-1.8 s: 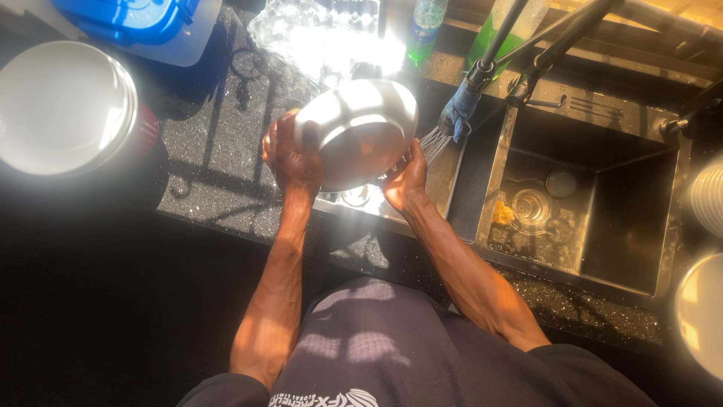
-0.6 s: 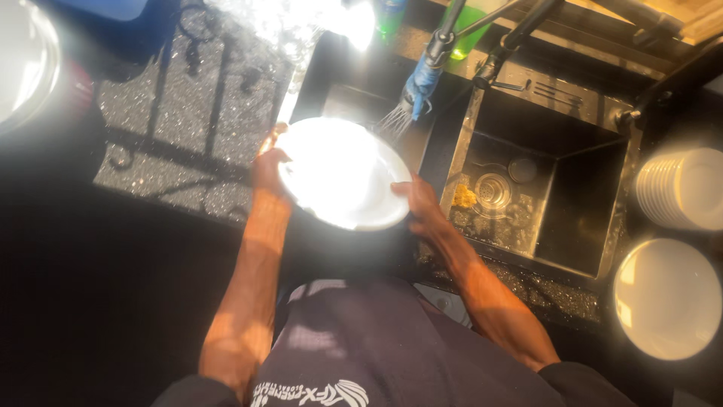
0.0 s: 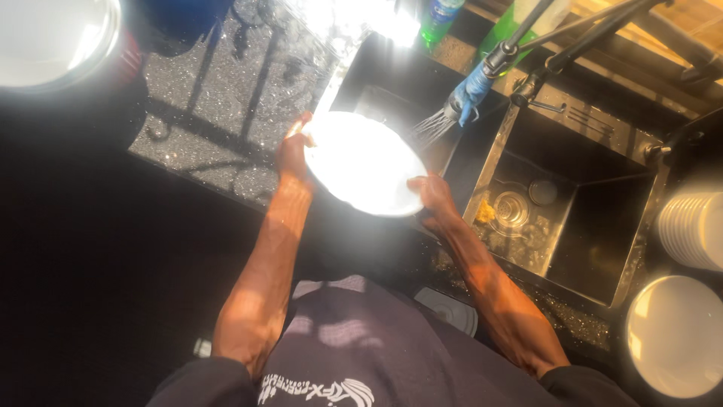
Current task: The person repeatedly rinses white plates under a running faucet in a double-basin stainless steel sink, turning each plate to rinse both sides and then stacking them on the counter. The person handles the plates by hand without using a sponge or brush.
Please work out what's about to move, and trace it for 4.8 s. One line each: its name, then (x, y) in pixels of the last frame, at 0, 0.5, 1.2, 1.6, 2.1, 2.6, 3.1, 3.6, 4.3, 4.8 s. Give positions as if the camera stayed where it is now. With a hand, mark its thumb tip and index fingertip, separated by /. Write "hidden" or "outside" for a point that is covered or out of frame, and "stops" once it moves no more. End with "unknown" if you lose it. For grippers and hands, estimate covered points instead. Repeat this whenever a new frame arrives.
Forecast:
large white plate: (364, 164) (342, 140) outside outside outside (229, 104) stops
large white plate: (679, 336) (679, 336) (679, 336) (679, 336) (679, 336) (679, 336) (679, 336) outside (557, 248) (485, 170)
left hand: (313, 146)/(311, 110) (270, 125)/(263, 101) outside outside outside (309, 153)/(315, 142) (584, 322)/(586, 315) (599, 330)/(593, 322) (477, 194)/(473, 188) (435, 138)/(435, 142)
right hand: (410, 185)/(404, 177) (409, 152)/(404, 142) outside outside outside (353, 195)/(350, 178) (624, 399)/(627, 400) (601, 401)/(602, 404) (539, 274)/(550, 274) (460, 157)/(488, 135)

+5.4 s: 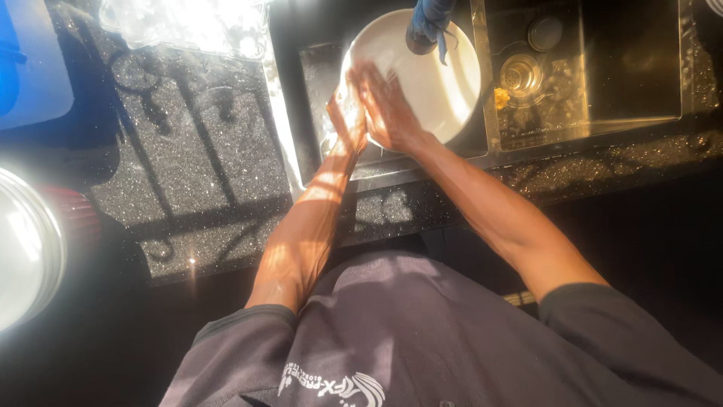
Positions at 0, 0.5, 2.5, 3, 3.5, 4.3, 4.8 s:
large white plate: (411, 81) (403, 87) (384, 105) (387, 106) (381, 99) (366, 95) (380, 86)
left hand: (350, 80)/(362, 84) (332, 79)/(354, 90) (336, 101)/(338, 98) (340, 102)/(340, 98) (335, 100)/(336, 99) (314, 92)/(325, 105) (337, 92)/(349, 110)
right hand: (366, 113)/(360, 68) (354, 128)/(353, 79) unknown

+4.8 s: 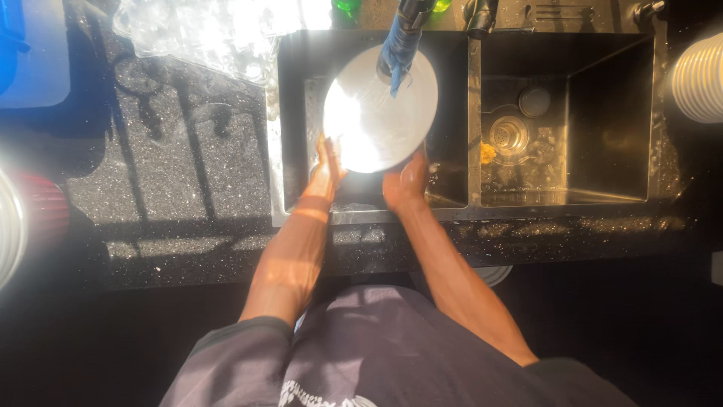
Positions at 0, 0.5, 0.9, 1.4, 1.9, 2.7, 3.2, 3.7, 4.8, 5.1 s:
large white plate: (381, 110) (393, 134) (387, 129) (385, 120) (382, 130) (390, 133) (359, 142) (387, 128) (395, 139) (396, 137)
left hand: (339, 113)/(350, 131) (374, 129)/(377, 151) (326, 103)/(336, 119) (328, 100)/(337, 113) (328, 102)/(338, 116) (334, 86)/(338, 107) (308, 109)/(312, 123) (333, 106)/(342, 118) (376, 98)/(358, 108) (357, 85)/(355, 108)
right hand: (416, 138)/(409, 125) (439, 88)/(425, 77) (441, 131)/(414, 120) (454, 115)/(433, 112) (439, 106)/(427, 98) (458, 115)/(442, 119) (408, 103)/(402, 118) (459, 99)/(449, 124) (462, 117)/(457, 134) (462, 118)/(457, 136)

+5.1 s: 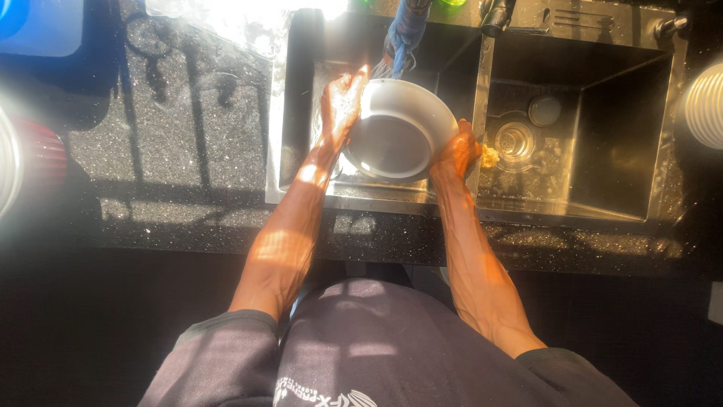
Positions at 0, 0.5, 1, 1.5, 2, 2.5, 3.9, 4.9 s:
large white plate: (399, 130) (399, 134) (399, 136) (401, 133) (401, 130) (399, 124) (346, 152) (232, 233)
left hand: (367, 72)/(361, 96) (372, 89)/(371, 97) (372, 86)/(364, 99) (370, 72)/(377, 69) (382, 98)/(363, 72) (329, 100)/(335, 100) (275, 130)/(282, 113) (176, 231)/(164, 208)
right hand: (463, 119)/(457, 136) (465, 122)/(459, 139) (463, 123)/(459, 139) (466, 121)/(461, 142) (459, 121)/(451, 130) (462, 120)/(454, 130) (405, 148)/(405, 127) (329, 182)/(327, 153)

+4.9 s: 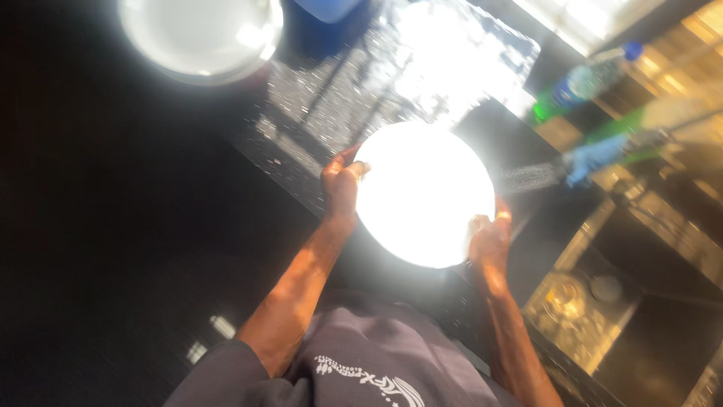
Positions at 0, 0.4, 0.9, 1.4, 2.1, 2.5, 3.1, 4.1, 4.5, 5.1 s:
large white plate: (424, 194) (195, 27) outside outside (263, 77) stops
stack of small white plates: outside outside outside outside outside outside outside outside outside (614, 374)
left hand: (362, 168)/(362, 149) (108, 15)/(104, 7) outside outside (452, 245)/(464, 232) (610, 400)/(621, 395) outside outside outside (643, 376)/(642, 331)
right hand: (478, 215)/(487, 197) (289, 33)/(294, 0) outside outside (498, 295)/(498, 281) outside outside outside outside outside

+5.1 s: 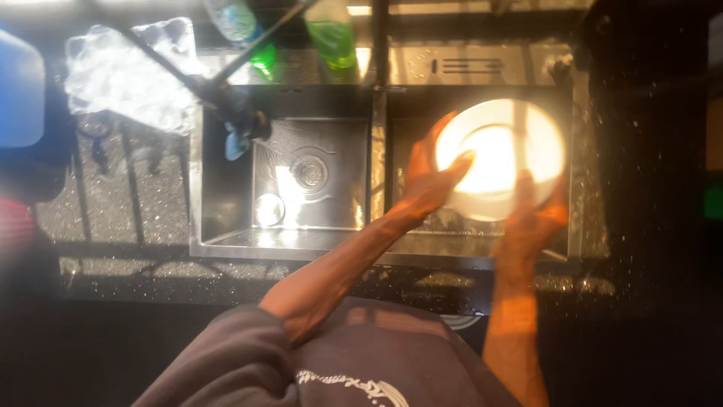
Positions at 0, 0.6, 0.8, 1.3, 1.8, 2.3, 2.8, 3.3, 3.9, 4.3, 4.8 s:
stack of small white plates: (499, 158) (239, 174) (242, 159) (250, 158) (247, 158) hidden hidden hidden hidden hidden hidden
small white plate: hidden hidden hidden hidden hidden (272, 160) (267, 153) (267, 146) (276, 153) (288, 157) (287, 157)
left hand: (472, 159)/(452, 120) (253, 173)/(249, 167) (252, 159)/(237, 143) (260, 156)/(237, 137) (254, 157)/(234, 141) (248, 156)/(235, 146) (245, 146)/(242, 138) (248, 147)/(248, 139) (251, 145)/(254, 138) (258, 150)/(263, 144) (246, 156)/(250, 148)
right hand: (523, 173)/(544, 158) (288, 171)/(303, 160) (291, 160)/(306, 151) (291, 153)/(310, 141) (285, 155)/(305, 144) (294, 157)/(304, 152) (283, 156)/(290, 134) (265, 169)/(252, 140) (252, 164)/(252, 134) (269, 171)/(264, 139) (319, 148)/(310, 144)

